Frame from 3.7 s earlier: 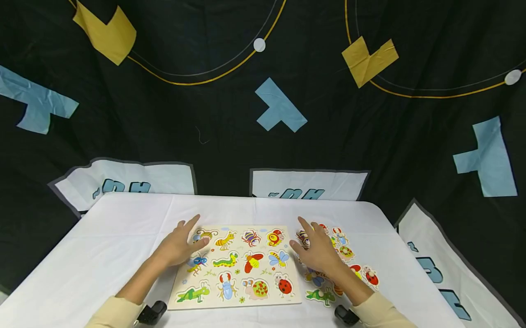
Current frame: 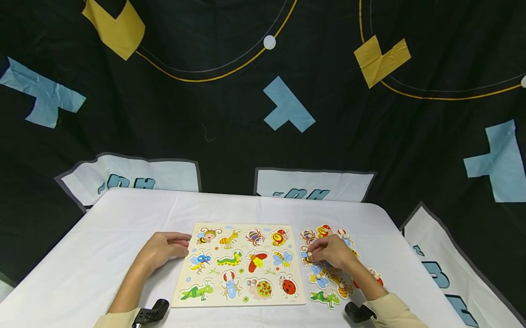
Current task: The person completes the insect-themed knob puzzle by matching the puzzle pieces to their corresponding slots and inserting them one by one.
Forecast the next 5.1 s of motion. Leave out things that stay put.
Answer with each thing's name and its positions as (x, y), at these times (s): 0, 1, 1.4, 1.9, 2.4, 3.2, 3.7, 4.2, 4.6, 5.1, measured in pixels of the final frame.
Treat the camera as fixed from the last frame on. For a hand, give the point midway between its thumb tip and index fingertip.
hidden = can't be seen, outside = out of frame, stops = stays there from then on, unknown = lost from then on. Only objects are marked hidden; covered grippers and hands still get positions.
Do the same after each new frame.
bee puzzle piece: (307, 256) (302, 250) (291, 249) (278, 243) (263, 239) (242, 235) (232, 230) (224, 229) (219, 230) (211, 233)
right hand: (302, 254) (297, 248) (287, 245) (273, 240) (261, 238) (238, 232) (228, 229) (220, 227) (215, 229) (208, 231)

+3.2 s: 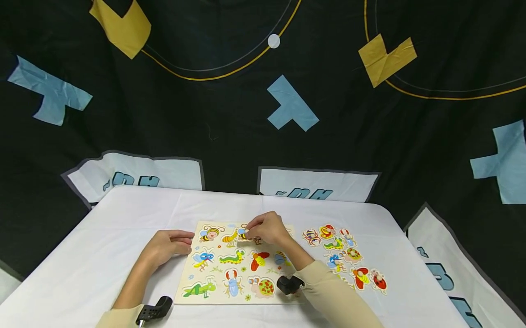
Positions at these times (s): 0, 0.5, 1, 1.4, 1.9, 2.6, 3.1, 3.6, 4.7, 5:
bee puzzle piece: (245, 233) (235, 228) (227, 227) (221, 228) (214, 231) (207, 234) stops
right hand: (240, 231) (231, 227) (223, 226) (218, 227) (211, 229) (204, 232) (202, 232) (203, 233) (216, 229) (224, 227)

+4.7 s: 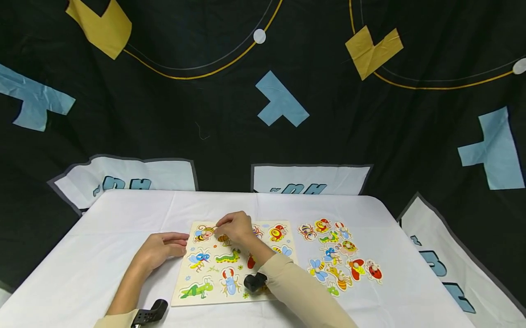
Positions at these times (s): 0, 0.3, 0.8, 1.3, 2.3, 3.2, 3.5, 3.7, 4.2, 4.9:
right hand: (211, 229) (219, 226) (231, 223) (247, 223) (283, 227) (310, 247) (318, 256) (323, 261) (329, 272) (333, 278)

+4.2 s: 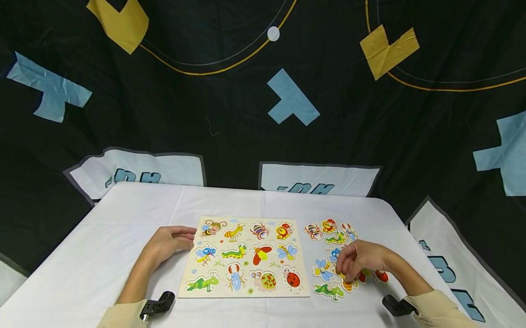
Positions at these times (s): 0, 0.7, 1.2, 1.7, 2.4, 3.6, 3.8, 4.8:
orange ant puzzle piece: (347, 282) (347, 282) (346, 282) (346, 282) (345, 276) (313, 259) (307, 256) (280, 246)
right hand: (335, 273) (339, 279) (338, 279) (338, 278) (335, 271) (303, 253) (298, 251) (271, 240)

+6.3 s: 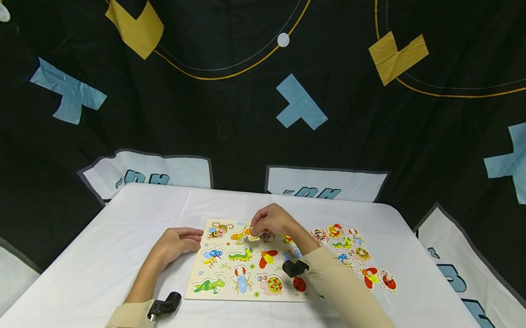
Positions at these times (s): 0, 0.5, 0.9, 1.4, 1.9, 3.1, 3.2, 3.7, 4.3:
orange ant puzzle piece: (251, 234) (243, 232) (239, 232) stops
right hand: (246, 229) (237, 227) (234, 227) (233, 230) (233, 232) (232, 233) (232, 234) (232, 233) (242, 229)

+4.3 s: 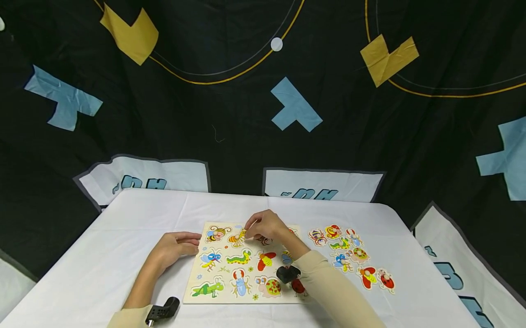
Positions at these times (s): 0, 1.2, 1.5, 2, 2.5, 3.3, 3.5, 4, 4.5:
right hand: (240, 232) (268, 223) (277, 222) (292, 222) (303, 227) (309, 233) stops

